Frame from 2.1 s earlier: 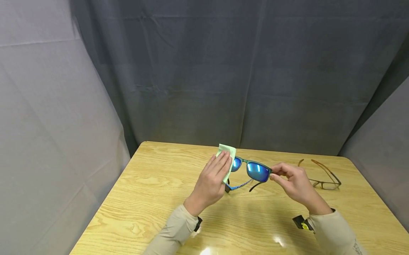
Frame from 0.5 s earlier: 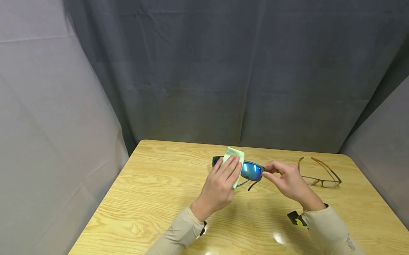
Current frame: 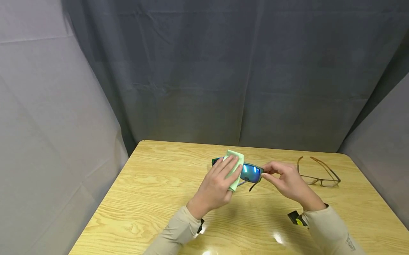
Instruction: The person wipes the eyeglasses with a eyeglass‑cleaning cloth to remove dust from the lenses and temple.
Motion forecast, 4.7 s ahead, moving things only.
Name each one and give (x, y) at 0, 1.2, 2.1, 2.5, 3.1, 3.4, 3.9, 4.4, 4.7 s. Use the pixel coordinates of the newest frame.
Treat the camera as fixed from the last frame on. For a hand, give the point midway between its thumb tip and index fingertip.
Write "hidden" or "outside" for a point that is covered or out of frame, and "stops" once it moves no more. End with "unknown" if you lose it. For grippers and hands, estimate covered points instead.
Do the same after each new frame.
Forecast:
light green cleaning cloth: (234, 167) (238, 170) (241, 176) (242, 175) (244, 177) (245, 178) (241, 181) (221, 164) hidden
left hand: (241, 173) (245, 174) (249, 179) (250, 178) (253, 181) (253, 183) (247, 185) (225, 167) unknown

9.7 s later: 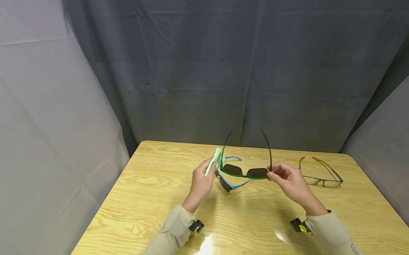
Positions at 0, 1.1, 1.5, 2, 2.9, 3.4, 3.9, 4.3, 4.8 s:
light green cleaning cloth: (214, 161) (225, 170) (228, 173) (227, 173) (228, 171) (231, 174) (229, 172) (230, 173) (227, 169)
left hand: (221, 160) (233, 171) (235, 175) (234, 177) (236, 174) (238, 175) (237, 171) stops

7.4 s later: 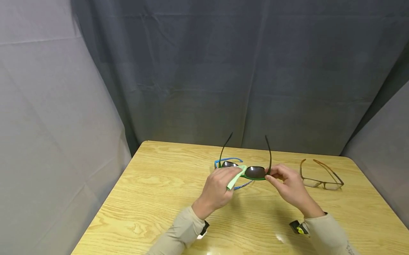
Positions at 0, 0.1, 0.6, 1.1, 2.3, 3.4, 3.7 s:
light green cleaning cloth: (237, 176) (237, 174) (239, 175) (241, 177) (243, 179) (247, 178) hidden
left hand: (242, 174) (241, 173) (242, 176) (246, 180) (248, 182) (253, 181) unknown

